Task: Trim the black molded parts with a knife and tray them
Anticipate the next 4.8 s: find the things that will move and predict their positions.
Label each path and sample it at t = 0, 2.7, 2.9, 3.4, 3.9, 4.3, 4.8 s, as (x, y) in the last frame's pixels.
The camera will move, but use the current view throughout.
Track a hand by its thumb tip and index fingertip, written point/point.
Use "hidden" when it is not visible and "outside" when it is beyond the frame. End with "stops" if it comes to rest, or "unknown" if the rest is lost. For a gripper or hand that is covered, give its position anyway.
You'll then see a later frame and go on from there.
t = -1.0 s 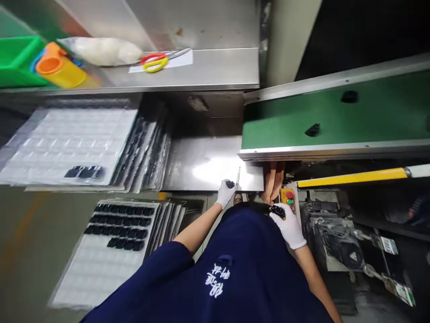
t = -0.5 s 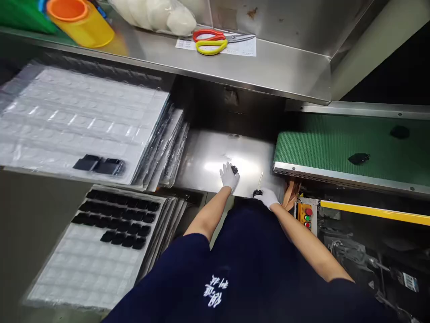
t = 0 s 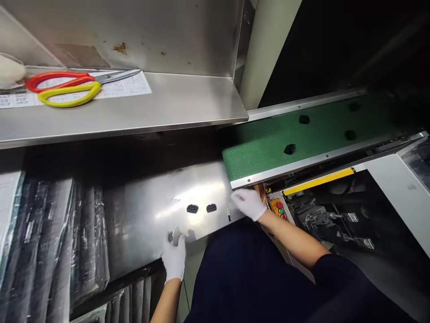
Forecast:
small black molded part: (290, 149) (233, 224) (237, 224) (263, 236) (273, 249) (274, 252) (274, 255)
slim cream-handled trimming knife: (228, 208) hidden (273, 200) (292, 220) (290, 232) (287, 236) (288, 241)
left hand: (184, 233)/(172, 229) (256, 232)/(254, 222) (262, 231)/(259, 223) (306, 255)/(295, 241) (323, 275)/(308, 258) (323, 284)/(312, 263) (322, 287)/(312, 267)

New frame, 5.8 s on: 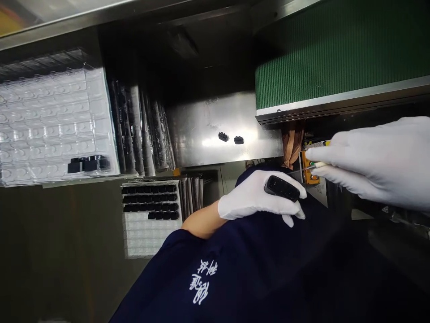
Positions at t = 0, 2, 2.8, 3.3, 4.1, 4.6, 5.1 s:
small black molded part: (282, 188) (291, 164) (336, 232) outside (428, 230) hidden hidden
small black molded part: outside outside outside outside (358, 175) (301, 160) (223, 163)
slim cream-handled trimming knife: (318, 165) (263, 146) (263, 146) (263, 146) (263, 146) (263, 146) (259, 141)
left hand: (303, 213)/(305, 198) (306, 156)/(304, 174) outside (404, 63)/(406, 55) (351, 192)/(340, 185) (309, 176)/(309, 167) (244, 171)/(246, 162)
right hand: (313, 173)/(323, 165) (283, 166)/(288, 148) (334, 229)/(331, 218) outside (413, 236)/outside (365, 170)/(358, 166) (250, 146)/(255, 143)

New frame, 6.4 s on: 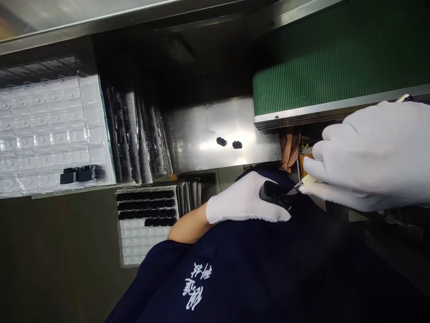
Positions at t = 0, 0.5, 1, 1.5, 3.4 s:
small black molded part: (275, 195) (280, 198) (283, 195) (284, 194) (225, 179)
slim cream-handled trimming knife: (306, 181) (308, 184) (309, 182) (311, 182) (251, 144)
left hand: (293, 220)/(290, 213) (301, 224)/(295, 217) (303, 221)/(299, 214) (303, 219)/(304, 214) (235, 184)/(240, 169)
right hand: (311, 184)/(352, 173) (310, 181)/(352, 178) (313, 182)/(353, 176) (313, 183)/(348, 177) (247, 142)/(251, 143)

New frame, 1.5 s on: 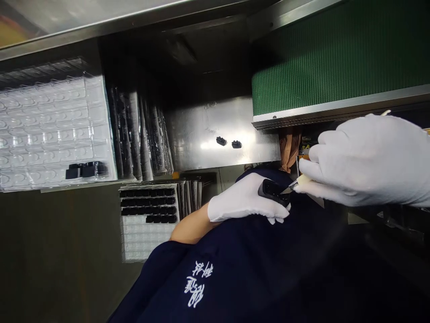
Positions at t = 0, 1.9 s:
small black molded part: (274, 192) (219, 177)
slim cream-handled trimming knife: (302, 180) (247, 144)
left hand: (291, 217)/(292, 212) (229, 182)/(234, 167)
right hand: (301, 181)/(337, 176) (245, 142)/(249, 142)

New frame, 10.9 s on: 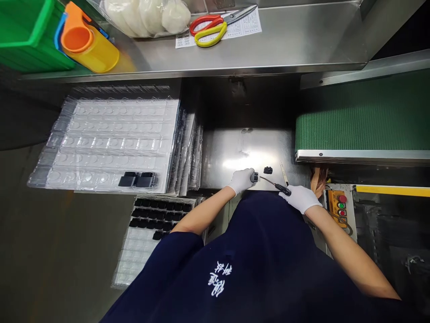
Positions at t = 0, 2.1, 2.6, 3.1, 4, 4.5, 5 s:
small black molded part: (268, 170) (268, 170) (273, 170) (269, 181) (257, 175) hidden hidden
black air blow gun: (282, 188) (292, 200) (296, 200) (294, 197) (285, 197) (289, 193) (293, 199)
right hand: (279, 194)/(286, 197) (290, 206)/(295, 211) (293, 206)/(298, 213) (291, 201)/(298, 206) (283, 200)/(290, 206) (286, 197)/(291, 203) (289, 205)/(295, 209)

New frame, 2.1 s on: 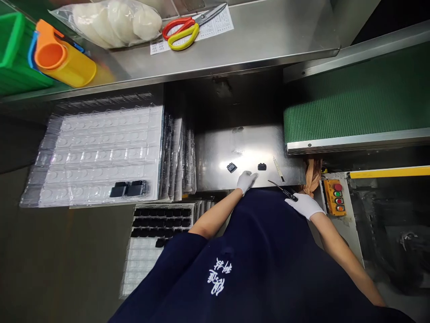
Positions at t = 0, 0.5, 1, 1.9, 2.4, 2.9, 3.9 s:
small black molded part: (262, 167) (266, 166) (263, 176) (250, 172) hidden hidden (253, 173)
right hand: (286, 199)/(291, 204) (289, 199)/(295, 205) (286, 194)/(293, 199) (277, 194)/(286, 199) (280, 190)/(286, 196) (285, 198)/(291, 202) (287, 183)/(288, 181)

